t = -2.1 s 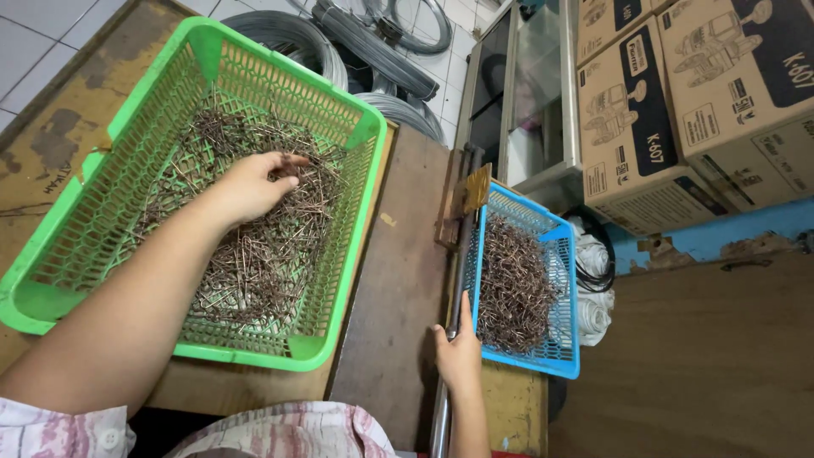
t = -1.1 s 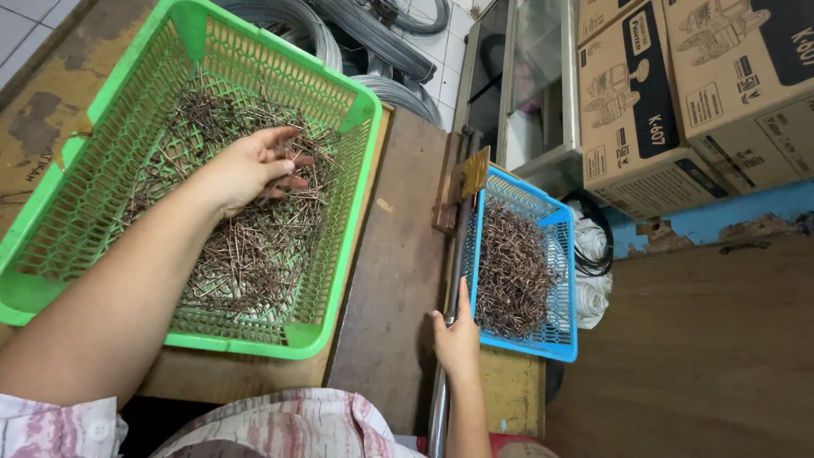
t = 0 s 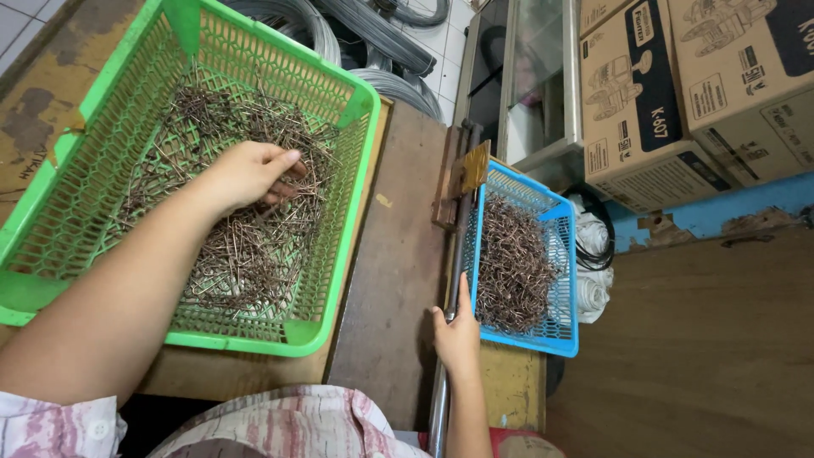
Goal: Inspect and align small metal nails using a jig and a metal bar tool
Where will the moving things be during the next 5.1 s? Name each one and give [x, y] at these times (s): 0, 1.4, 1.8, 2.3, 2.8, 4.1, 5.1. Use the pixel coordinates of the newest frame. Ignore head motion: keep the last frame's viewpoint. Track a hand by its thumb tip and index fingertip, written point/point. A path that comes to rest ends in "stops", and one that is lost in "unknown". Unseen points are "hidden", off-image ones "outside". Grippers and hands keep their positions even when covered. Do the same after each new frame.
long steel lever bar: [453, 289] [454, 292] [453, 290] [454, 290] [452, 290] [478, 297] [464, 294]
small bunch of copper-colored nails: [295, 170] [288, 151] [274, 172] [315, 170] [311, 186] [429, 187] [443, 193]
left hand: [300, 152]/[302, 167] [286, 151]/[288, 140] [272, 180]/[279, 173] [307, 172]/[312, 162] [304, 185]/[298, 165] [404, 186]/[405, 188] [429, 191]/[437, 185]
right hand: [436, 311]/[463, 276] [436, 314]/[462, 279] [436, 313]/[462, 278] [438, 314]/[463, 279] [433, 314]/[462, 276] [461, 319]/[483, 275] [446, 317]/[471, 276]

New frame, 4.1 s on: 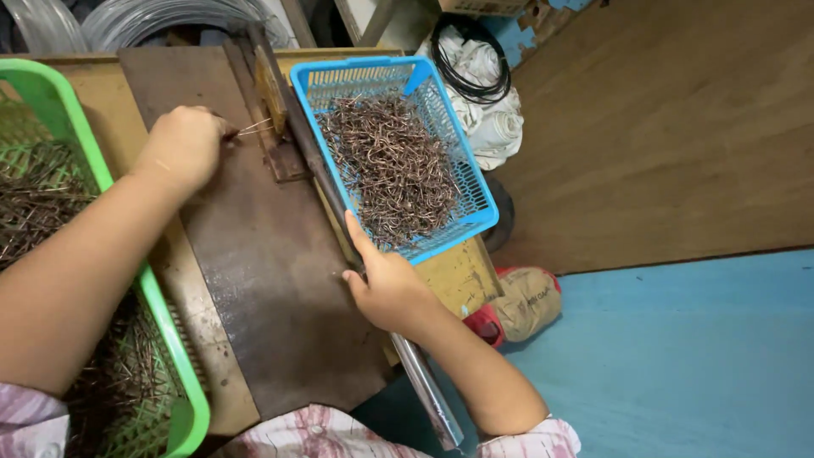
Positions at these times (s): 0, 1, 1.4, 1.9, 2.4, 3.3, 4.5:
long steel lever bar: [355, 239] [340, 244] [337, 243] [348, 250] [346, 253] [340, 243] [346, 242]
small bunch of copper-colored nails: [253, 127] [278, 121] [275, 123] [271, 123] [271, 123] hidden [302, 181]
left hand: [219, 146]/[225, 146] [259, 130]/[265, 117] [255, 133]/[263, 115] [392, 210]/[392, 169] [396, 220]/[397, 178] [357, 192]/[358, 168] [287, 200]/[287, 191]
right hand: [348, 275]/[350, 211] [334, 280]/[339, 218] [333, 278]/[339, 218] [329, 275]/[350, 261] [341, 271]/[354, 262] [337, 271]/[352, 261] [341, 281]/[354, 218]

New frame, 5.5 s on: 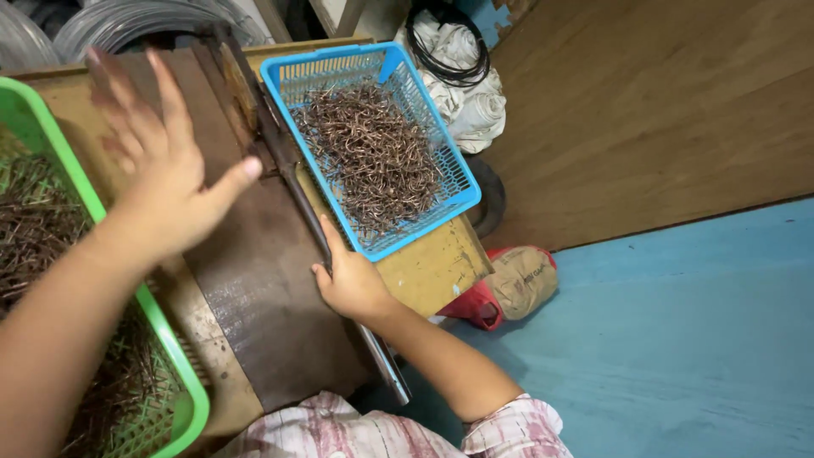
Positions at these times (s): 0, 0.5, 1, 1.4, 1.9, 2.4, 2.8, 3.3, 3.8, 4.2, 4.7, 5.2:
long steel lever bar: [322, 239] [321, 241] [338, 223] [333, 219] [335, 215] [336, 215] [334, 217] [336, 217] [338, 221] [324, 227] [337, 231] [336, 226]
small bunch of copper-colored nails: hidden hidden hidden hidden hidden hidden hidden [33, 226] [13, 240] [93, 214] [215, 137] [249, 132]
left hand: [267, 163]/[154, 56] [248, 227]/[246, 199] [82, 257]/outside [95, 268]/outside [88, 282]/[68, 257] [31, 258]/outside [16, 250]/[14, 237] [10, 248]/[32, 226] outside [92, 232]/[85, 205] [220, 152]/[217, 148] [240, 140]/[246, 130]
right hand: [317, 268]/[325, 215] [317, 267]/[325, 214] [328, 250]/[335, 204] [330, 246]/[335, 199] [329, 242]/[335, 198] [331, 242]/[337, 202] [330, 242]/[337, 204] [329, 242]/[337, 203] [330, 246]/[337, 205] [320, 266]/[319, 204] [328, 270]/[326, 204] [330, 269]/[324, 195]

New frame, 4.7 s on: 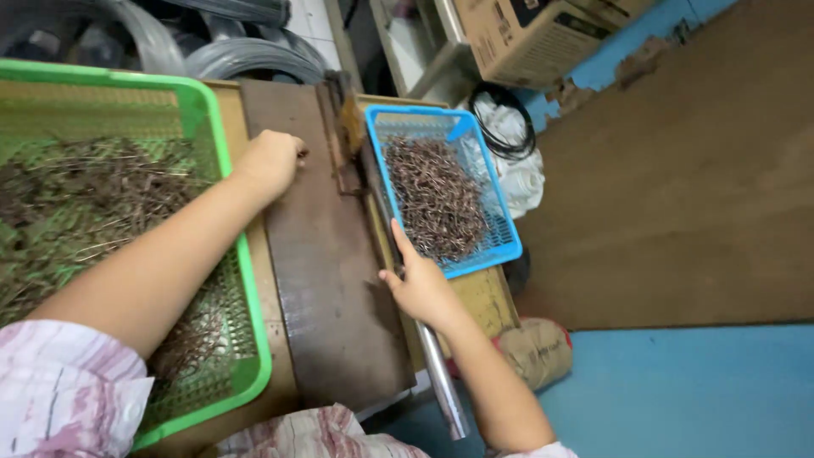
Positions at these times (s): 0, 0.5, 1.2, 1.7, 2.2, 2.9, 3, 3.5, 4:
long steel lever bar: [397, 246] [404, 237] [395, 243] [391, 247] [388, 250] [388, 262] stops
small bunch of copper-colored nails: [303, 153] [329, 155] [337, 152] [342, 151] [339, 152] [331, 154] hidden hidden hidden
left hand: [305, 165]/[303, 161] [321, 160]/[328, 152] [331, 158]/[334, 149] [334, 156]/[337, 147] [334, 159]/[332, 138] [432, 246]/[425, 221] [429, 250]/[424, 226] stops
right hand: [382, 278]/[392, 221] [392, 272]/[400, 210] [385, 273]/[394, 221] [382, 274]/[390, 227] [380, 274]/[395, 237] [378, 277]/[392, 278] [380, 281]/[391, 286] stops

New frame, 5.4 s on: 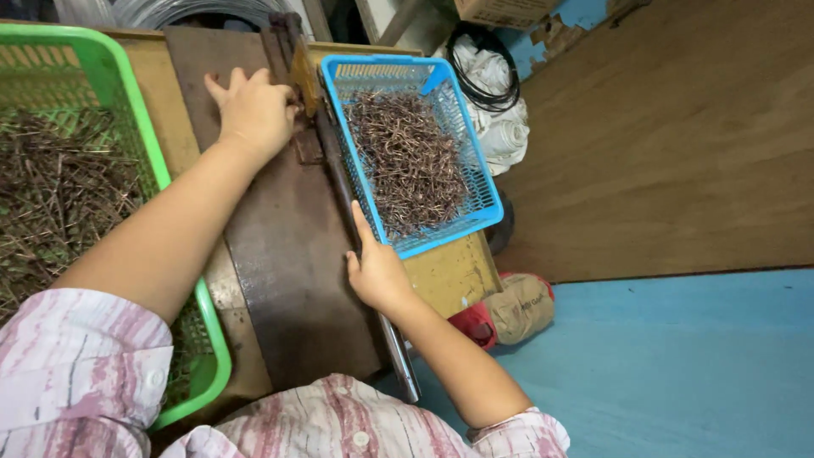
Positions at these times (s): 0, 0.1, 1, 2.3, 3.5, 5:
long steel lever bar: [355, 226] [356, 226] [360, 222] [355, 227] [358, 210] [360, 213]
small bunch of copper-colored nails: [296, 108] [296, 107] [335, 147] hidden hidden hidden
left hand: [293, 110]/[291, 106] [289, 109]/[291, 105] [323, 167]/[324, 152] [267, 209]/[188, 111] [169, 221]/[101, 179] [101, 243]/[104, 233]
right hand: [350, 256]/[358, 201] [351, 256]/[358, 201] [350, 257]/[364, 196] [346, 252]/[359, 200] [347, 238]/[362, 188] [350, 240]/[363, 191]

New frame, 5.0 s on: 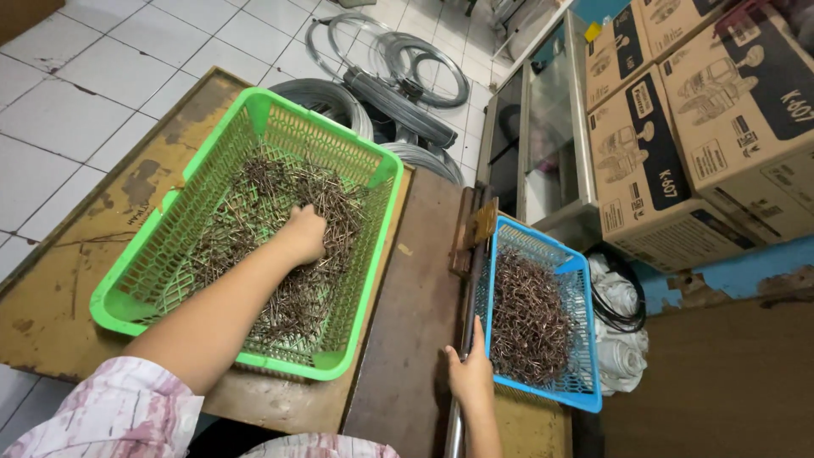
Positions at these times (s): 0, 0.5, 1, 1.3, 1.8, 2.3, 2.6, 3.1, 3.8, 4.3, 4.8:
long steel lever bar: [468, 332] [471, 329] [469, 328] [467, 330] [468, 335] [467, 337] [468, 337] [469, 333] [464, 330] [471, 328] [484, 319]
small bunch of copper-colored nails: hidden hidden hidden [360, 221] [357, 220] [377, 235] [387, 228] [377, 233] [437, 240] [445, 239] [447, 240]
left hand: [311, 255]/[315, 251] [341, 231]/[345, 220] [353, 243]/[346, 240] [353, 231]/[361, 221] [357, 224]/[355, 219] [370, 235]/[378, 229] [383, 252]/[371, 219] [374, 247]/[375, 231] [416, 243]/[425, 239] [420, 237]/[428, 238] [431, 238]/[427, 236]
right hand: [450, 349]/[478, 317] [451, 349]/[479, 318] [449, 348]/[477, 320] [449, 348]/[476, 323] [450, 349]/[476, 326] [450, 350]/[472, 326] [451, 349]/[473, 327] [451, 350]/[478, 319] [445, 344]/[474, 315] [459, 354]/[480, 311] [470, 349]/[490, 303]

